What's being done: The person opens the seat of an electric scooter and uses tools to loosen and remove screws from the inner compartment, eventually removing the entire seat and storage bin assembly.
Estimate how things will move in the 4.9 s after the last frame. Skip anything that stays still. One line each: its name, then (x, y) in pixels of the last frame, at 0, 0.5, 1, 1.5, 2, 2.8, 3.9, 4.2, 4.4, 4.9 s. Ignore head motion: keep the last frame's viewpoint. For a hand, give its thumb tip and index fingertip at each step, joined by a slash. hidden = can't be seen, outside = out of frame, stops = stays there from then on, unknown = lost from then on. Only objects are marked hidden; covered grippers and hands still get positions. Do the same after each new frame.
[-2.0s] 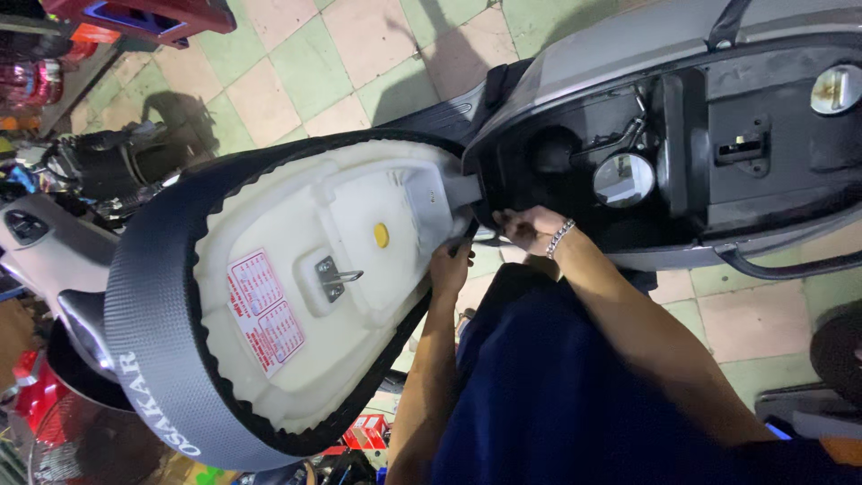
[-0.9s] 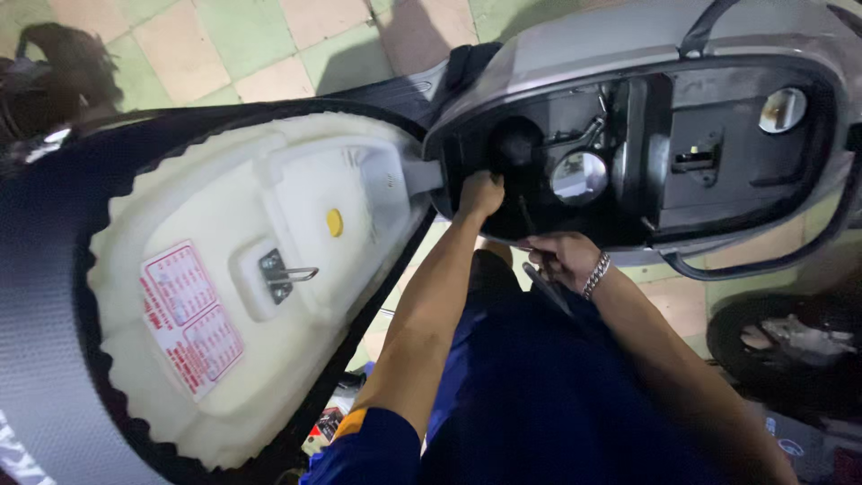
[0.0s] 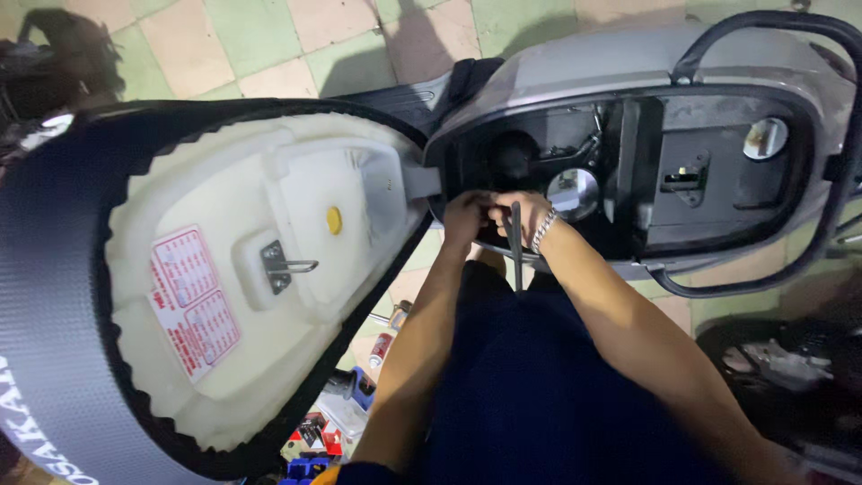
black T-handle socket wrench: (515, 232) (477, 208) (427, 159) (408, 169) (416, 161) (418, 158) (415, 170) (424, 181) (432, 185) (412, 171)
left hand: (478, 202)/(489, 194) (435, 195)/(438, 189) (436, 189)/(436, 173) (466, 202)/(444, 179) (438, 177)/(435, 155) (437, 184)/(430, 175) (441, 186)/(436, 166) (444, 172)/(437, 170) (450, 172)/(434, 167) (434, 176)/(428, 170)
right hand: (491, 192)/(492, 201) (477, 173)/(471, 177) (448, 164)/(438, 167) (358, 193)/(388, 148) (412, 242)/(409, 211) (392, 155)/(405, 152) (424, 188)/(419, 180) (500, 183)/(495, 164) (450, 203)/(458, 168) (416, 182)/(418, 168)

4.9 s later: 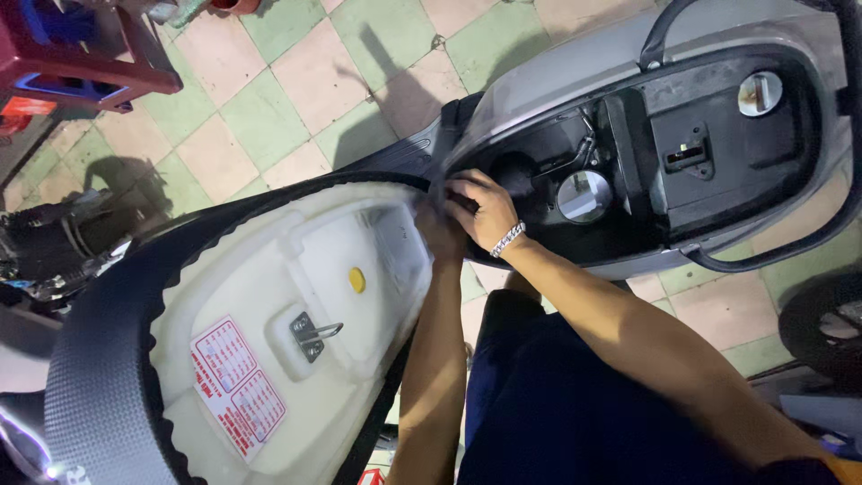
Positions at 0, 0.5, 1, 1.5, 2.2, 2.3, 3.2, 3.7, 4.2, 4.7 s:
black scooter seat with attached storage bin: (256, 344) (256, 344) (256, 344) (256, 344) (256, 344) (256, 344) (256, 344) (256, 344) (238, 349) (252, 324)
black T-handle socket wrench: (439, 195) (444, 185) (443, 189) (441, 183) (441, 195) (444, 191) (499, 209) outside (824, 177) (771, 205)
left hand: (460, 197)/(453, 192) (439, 198)/(451, 193) (453, 198)/(450, 194) (446, 197)/(452, 193) (450, 192)/(453, 186) (459, 196)/(457, 189) (486, 179)/(474, 171) (484, 194)/(477, 187) (487, 292)/(478, 287) outside
right hand: (445, 203)/(444, 190) (446, 200)/(443, 183) (445, 199)/(440, 182) (446, 199)/(445, 187) (450, 199)/(449, 187) (454, 198)/(452, 187) (489, 194)/(486, 189) (784, 208)/(770, 214) (746, 192)/(764, 189) (750, 176)/(768, 173)

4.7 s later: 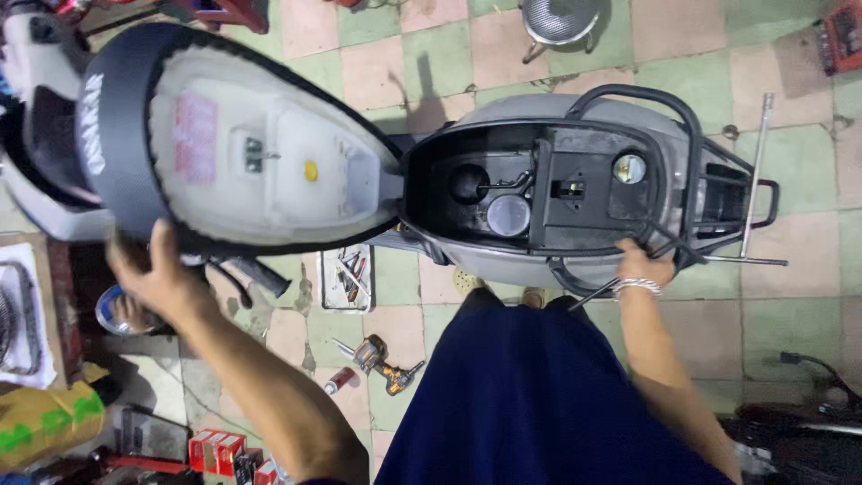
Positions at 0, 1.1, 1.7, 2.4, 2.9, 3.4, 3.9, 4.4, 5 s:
black scooter seat with attached storage bin: (236, 148) (538, 160) (551, 209) (475, 368) (437, 317) (447, 325) stops
black T-handle socket wrench: (633, 267) (654, 260) (819, 418) (646, 433) (517, 395) (553, 379) (431, 330) (446, 329) (441, 337)
long steel T-handle socket wrench: (756, 189) (756, 189) (756, 189) (756, 189) (756, 189) (756, 189) (756, 189) (756, 189) (760, 238)
left hand: (162, 223)/(83, 237) (368, 203)/(383, 203) (328, 253)/(365, 234) (378, 424)/(397, 402) (374, 342)/(389, 335) (425, 352)/(422, 353) (447, 346)/(444, 346) (459, 337)/(463, 341) (615, 297)/(611, 293)
right hand: (624, 237)/(639, 243) (637, 226)/(664, 216) (668, 298)/(713, 278) (552, 426)/(573, 383) (464, 358)/(474, 352) (496, 356)/(504, 366) (418, 345)/(430, 330) (690, 270)/(715, 264) (787, 269)/(748, 270)

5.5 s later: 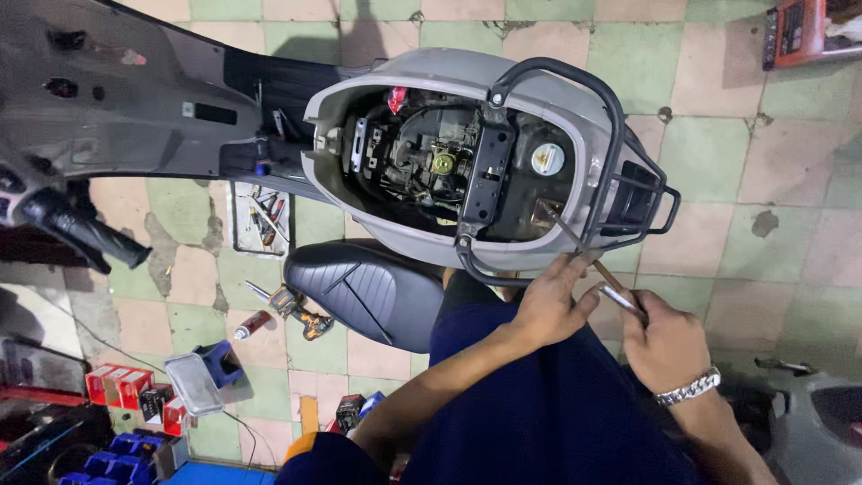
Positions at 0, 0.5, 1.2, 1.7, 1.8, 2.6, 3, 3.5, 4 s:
long steel T-handle socket wrench: (597, 267) (588, 253) (589, 236) (586, 215) (595, 226) (586, 240) (598, 262) (583, 271) (586, 260)
left hand: (596, 298)/(594, 249) (586, 289)/(589, 245) (587, 283)/(582, 230) (613, 314)/(613, 311) (611, 314)/(614, 312) (518, 213)/(524, 217) (561, 267)/(562, 233) (575, 296)/(577, 251) (575, 290)/(577, 250)
right hand: (628, 305)/(630, 301) (629, 302)/(632, 306) (604, 254)/(588, 256) (609, 224)/(605, 189) (579, 255)/(578, 232) (599, 283)/(611, 288) (624, 284)/(630, 297) (610, 309)/(607, 288) (579, 268)/(566, 262)

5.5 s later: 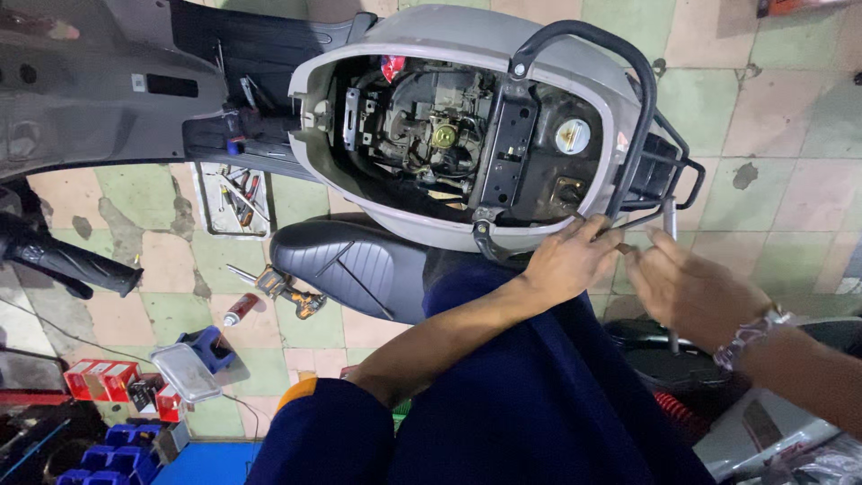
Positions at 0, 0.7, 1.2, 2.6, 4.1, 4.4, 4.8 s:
long steel T-handle socket wrench: (633, 226) (624, 246) (621, 233) (597, 225) (602, 222) (615, 237) (627, 248)
left hand: (611, 259)/(620, 233) (620, 264)/(627, 236) (614, 244)/(625, 216) (591, 240)/(603, 216) (600, 227)/(613, 205) stops
right hand: (650, 284)/(625, 253) (647, 270)/(662, 266) (632, 260)/(645, 252) (591, 238)/(608, 224) (610, 253)/(624, 260) (612, 233)/(602, 250) (662, 246)/(674, 175)

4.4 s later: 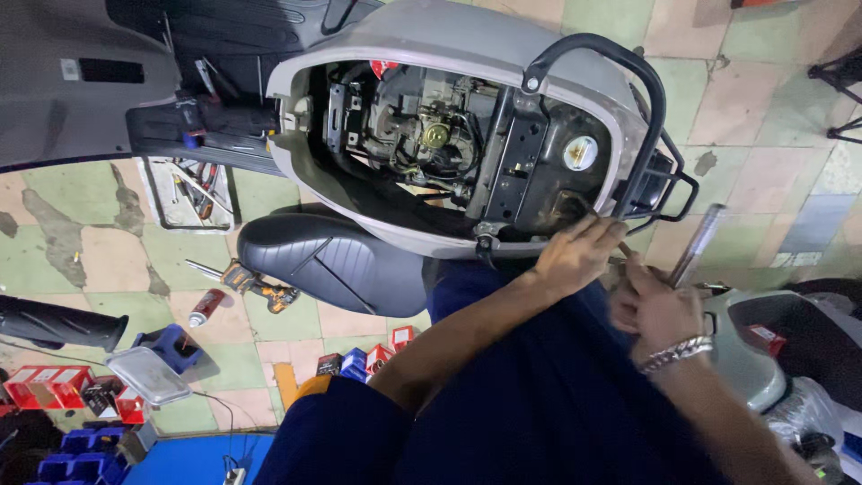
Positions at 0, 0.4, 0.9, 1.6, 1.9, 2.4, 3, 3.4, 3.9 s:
long steel T-handle socket wrench: (637, 261) (643, 267) (628, 257) (631, 256) (636, 243) (620, 255) (603, 280) (410, 306) (380, 278)
left hand: (609, 247)/(625, 228) (612, 243)/(627, 223) (618, 252)/(631, 231) (618, 256)/(629, 228) (571, 246)/(565, 228) (576, 241)/(569, 233) (543, 240)/(536, 230) (388, 332)/(373, 329) (409, 338)/(412, 334)
right hand: (637, 260)/(627, 276) (707, 293)/(724, 223) (647, 302)/(663, 297) (640, 292)/(658, 292) (653, 271)/(659, 293) (657, 305)/(667, 316) (640, 314)/(644, 300) (431, 288)/(433, 292) (398, 273)/(396, 274)

